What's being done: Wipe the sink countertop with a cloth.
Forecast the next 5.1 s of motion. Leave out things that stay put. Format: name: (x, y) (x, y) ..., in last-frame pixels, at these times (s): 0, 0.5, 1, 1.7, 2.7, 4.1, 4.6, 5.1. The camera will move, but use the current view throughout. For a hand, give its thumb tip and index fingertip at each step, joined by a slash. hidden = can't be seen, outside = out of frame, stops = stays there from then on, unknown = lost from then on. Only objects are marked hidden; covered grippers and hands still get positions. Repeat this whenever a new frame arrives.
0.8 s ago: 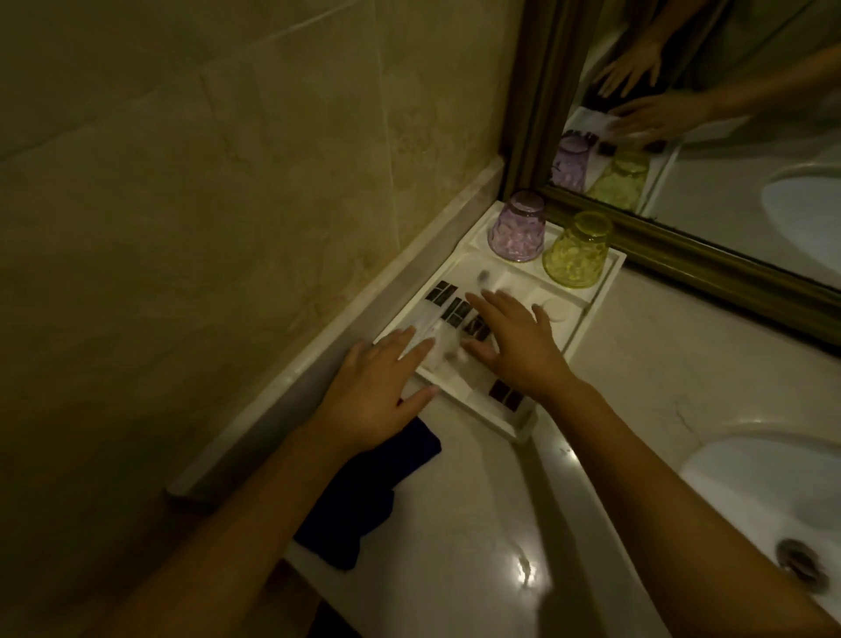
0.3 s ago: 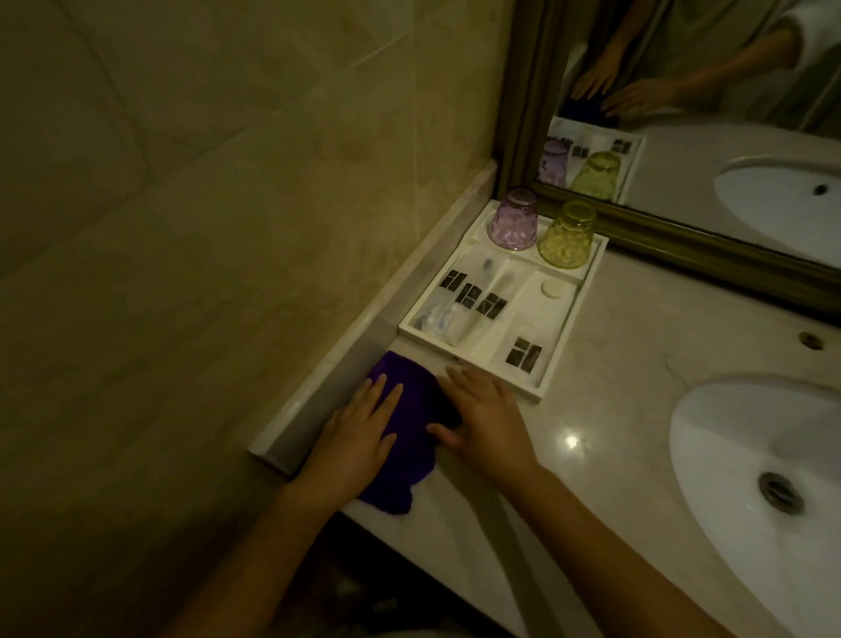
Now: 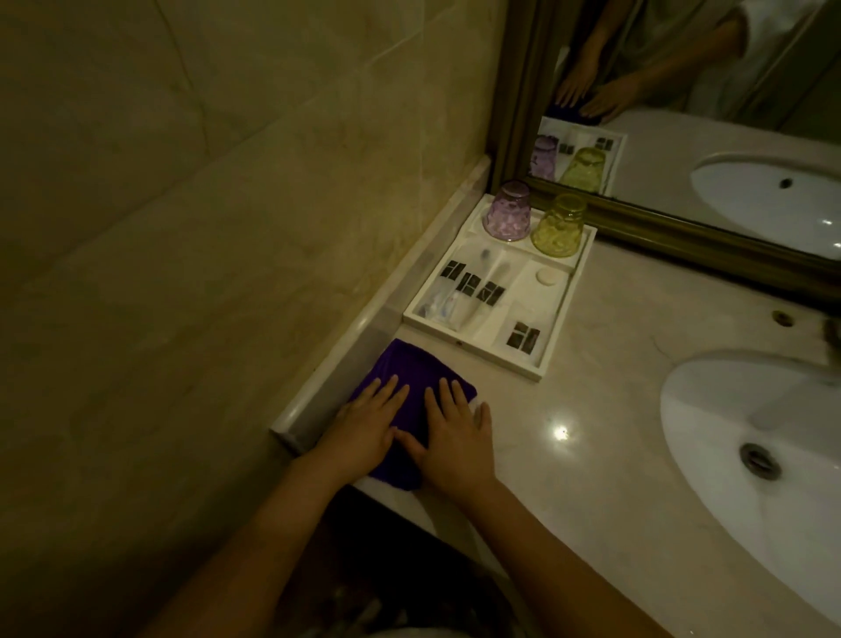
purple cloth: (410, 413) (424, 453) (653, 551) outside outside outside outside (720, 635)
left hand: (395, 421)/(407, 377) (404, 444)/(421, 413) (606, 510)/(644, 481) outside outside (547, 491)/(547, 443) (525, 505)/(519, 445) (708, 567)/(686, 492)
right hand: (401, 424)/(430, 380) (447, 456)/(447, 424) (680, 552)/(675, 507) outside outside outside (720, 571)/(767, 553) (829, 632)/outside

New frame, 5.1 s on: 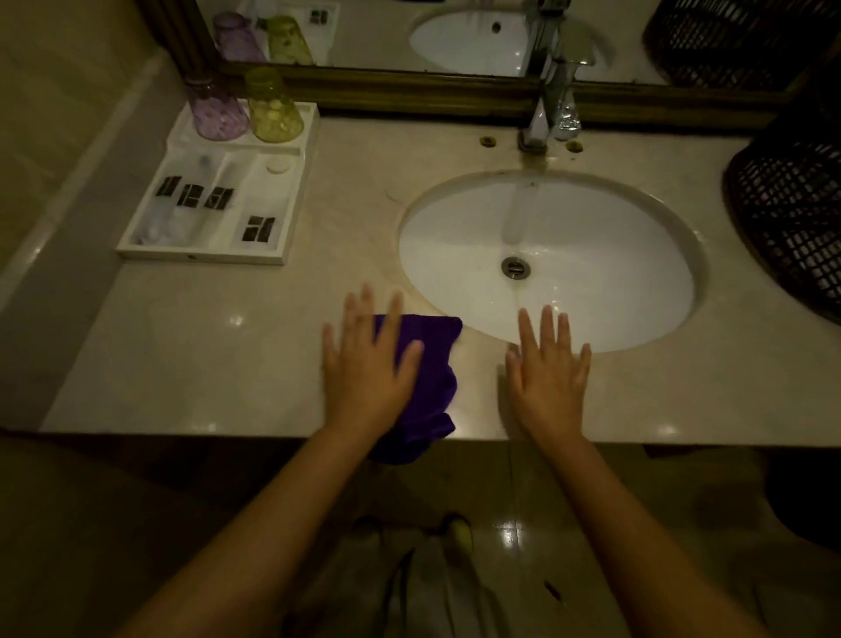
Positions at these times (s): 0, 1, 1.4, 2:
purple cloth: (410, 384) (284, 364) (176, 358) (134, 356)
left hand: (414, 345)/(392, 298) (318, 352)/(311, 308) (207, 346)/(205, 304) (172, 344)/(170, 299)
right hand: (508, 351)/(521, 310) (359, 359)/(377, 311) (348, 363)/(365, 315) (347, 363)/(366, 314)

